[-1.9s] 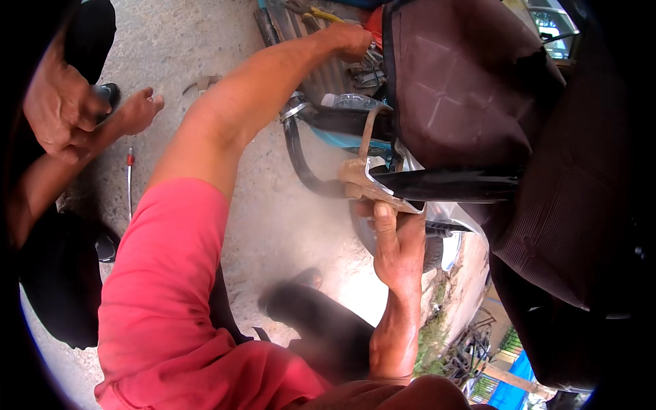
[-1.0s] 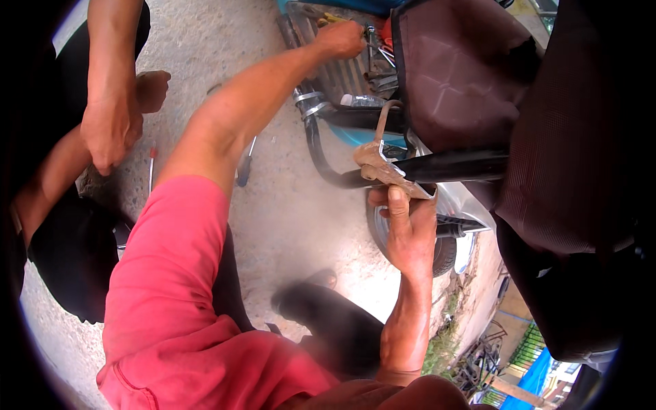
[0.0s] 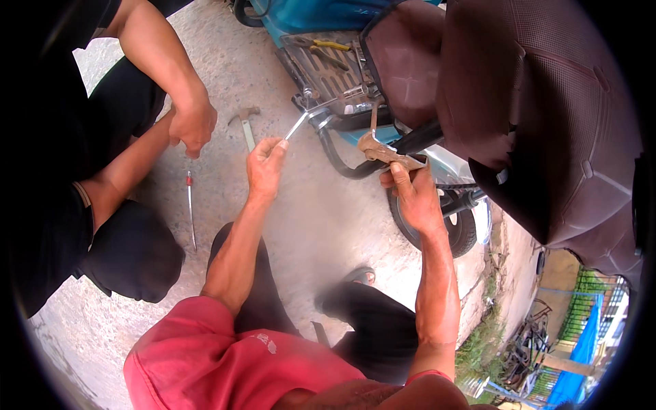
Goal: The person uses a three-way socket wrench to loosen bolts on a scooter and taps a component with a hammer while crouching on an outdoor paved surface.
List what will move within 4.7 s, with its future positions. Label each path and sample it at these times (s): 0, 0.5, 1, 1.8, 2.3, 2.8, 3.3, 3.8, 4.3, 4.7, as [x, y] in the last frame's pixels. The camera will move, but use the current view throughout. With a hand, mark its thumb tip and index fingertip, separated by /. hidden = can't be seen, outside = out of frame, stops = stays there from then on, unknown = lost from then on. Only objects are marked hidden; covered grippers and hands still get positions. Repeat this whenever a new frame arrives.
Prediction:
chrome three-way socket wrench: [306, 113] [312, 158] [378, 253] [390, 253] [406, 239] [411, 241] [385, 236] [395, 249] [394, 241] [390, 246]
left hand: [283, 143]/[285, 145] [258, 179]/[261, 174] [329, 261]/[325, 256] [343, 268]/[341, 264] [433, 304]/[437, 297] [462, 316]/[476, 302] [337, 259]/[333, 256] [346, 264]/[336, 257] [452, 280]/[447, 269] [451, 288]/[446, 272]
right hand: [395, 164]/[400, 164] [397, 162]/[406, 164] [386, 281]/[379, 249] [395, 263]/[388, 247] [373, 239]/[384, 232] [398, 221]/[372, 213] [384, 247]/[369, 224] [442, 264]/[435, 251] [341, 240]/[322, 247] [401, 244]/[379, 219]

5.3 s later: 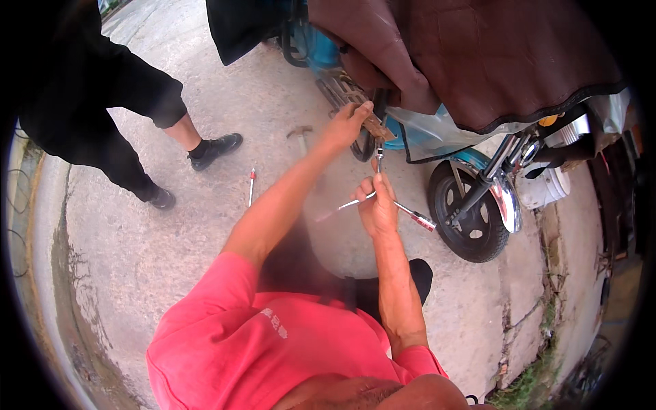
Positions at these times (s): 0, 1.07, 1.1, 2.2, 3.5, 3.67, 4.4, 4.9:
chrome three-way socket wrench: [378, 192] [383, 187] [384, 187] [382, 188] [371, 189] [365, 187] [368, 189] [373, 202]
left hand: [366, 104]/[363, 110] [391, 51]/[392, 39] [392, 50]/[394, 38] [369, 97]/[376, 108] [363, 98]/[366, 101] [358, 97]/[365, 101] [367, 93]/[372, 102] [376, 105]/[372, 109]
right hand: [375, 177]/[371, 161] [373, 174]/[374, 162] [373, 175]/[375, 162] [374, 174]/[378, 156] [377, 171]/[369, 156] [368, 170]/[360, 156] [372, 178]/[362, 162] [381, 192]/[374, 177]

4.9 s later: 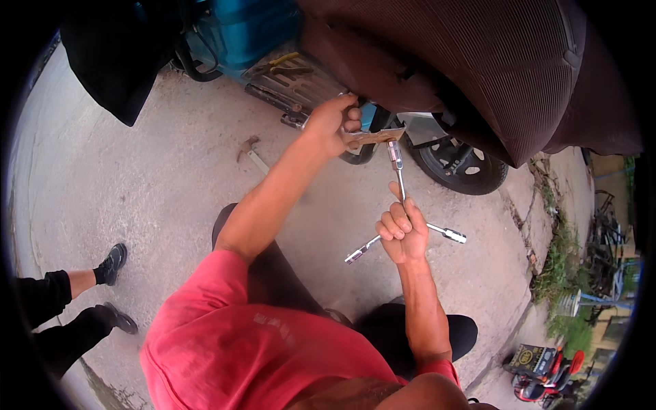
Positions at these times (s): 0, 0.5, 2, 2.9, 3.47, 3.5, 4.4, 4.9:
chrome three-way socket wrench: [405, 215] [384, 231] [378, 229] [380, 230] [384, 230] [385, 229] [383, 229] [378, 228]
right hand: [409, 201]/[391, 186] [378, 229]/[382, 212] [388, 232]/[364, 233] [368, 241]/[379, 241] [393, 228]/[373, 245] [392, 230]/[372, 244] [402, 228]/[379, 245] [357, 246]/[364, 242]

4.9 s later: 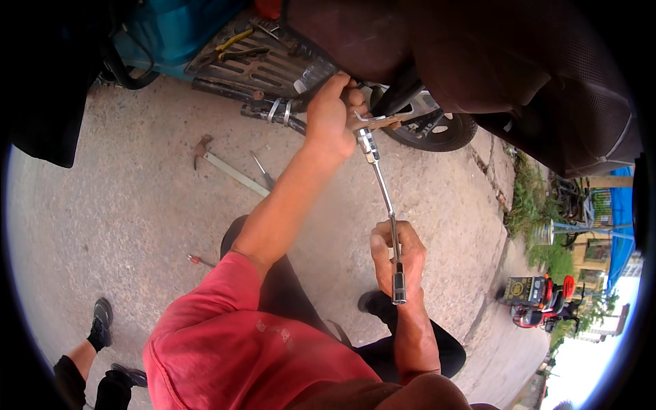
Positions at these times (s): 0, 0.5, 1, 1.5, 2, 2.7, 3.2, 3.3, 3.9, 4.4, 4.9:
chrome three-way socket wrench: [393, 215] [398, 214] [392, 215] [397, 214] [409, 222] [425, 199] [422, 201] [422, 196] [417, 199] [422, 204] [418, 196]
left hand: [344, 76]/[349, 85] [345, 74]/[350, 85] [344, 77]/[348, 85] [344, 77]/[352, 86] [342, 76]/[350, 83] [345, 75]/[351, 84] [340, 78]/[348, 86] [341, 78]/[347, 85] [339, 76]/[352, 84] [341, 80]/[353, 78] [327, 72]/[345, 78]
right hand: [376, 239]/[381, 233] [419, 209]/[397, 233] [386, 234]/[401, 211] [415, 203]/[385, 217] [416, 218]/[393, 213] [423, 201]/[421, 191] [420, 198]/[421, 186] [420, 197]/[423, 183] [418, 186]/[405, 176] [424, 185]/[407, 174] [420, 181]/[403, 169]

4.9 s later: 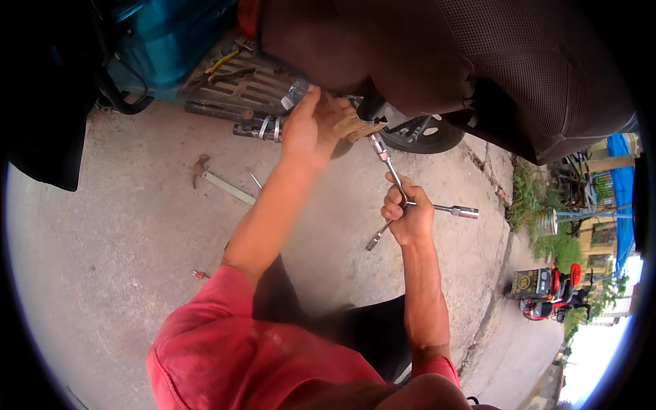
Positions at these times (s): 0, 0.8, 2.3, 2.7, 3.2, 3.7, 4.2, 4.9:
chrome three-way socket wrench: [406, 202] [395, 201] [391, 189] [408, 199] [411, 197] [411, 194] [383, 195] [395, 193]
left hand: [309, 90]/[327, 94] [380, 214]/[376, 237] [479, 195]/[461, 178] [426, 235]/[417, 201] [406, 254]/[400, 226] [437, 252]/[427, 228] [461, 215]/[452, 199] [335, 217]/[357, 215]
right hand: [408, 187]/[390, 177] [433, 204]/[430, 183] [368, 212]/[355, 210] [386, 202]/[359, 197] [391, 219]/[366, 223] [412, 194]/[419, 188] [346, 220]/[328, 218] [374, 212]/[354, 214]

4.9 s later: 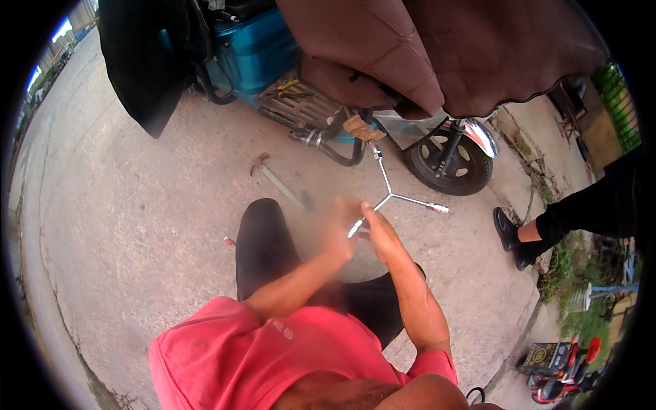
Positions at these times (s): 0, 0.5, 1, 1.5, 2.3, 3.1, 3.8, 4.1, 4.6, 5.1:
chrome three-way socket wrench: [392, 194] [392, 193] [385, 171] [391, 191] [397, 190] [390, 194] [381, 191] [387, 187] stops
left hand: [337, 199]/[356, 203] [329, 191]/[352, 202] [429, 170]/[431, 178] [446, 209]/[441, 198] [377, 212]/[380, 218] [378, 213]/[376, 213] [463, 203]/[446, 193] [402, 190]/[394, 176] [360, 211]/[362, 222] [385, 212]/[380, 204]
right hand: [370, 204]/[358, 209] [411, 204]/[418, 199] [382, 208]/[380, 210] [380, 204]/[364, 205] [381, 207]/[379, 205] [396, 195]/[401, 200] [353, 201]/[347, 206] [359, 199]/[347, 203] [391, 208]/[404, 189] [392, 198]/[398, 198]

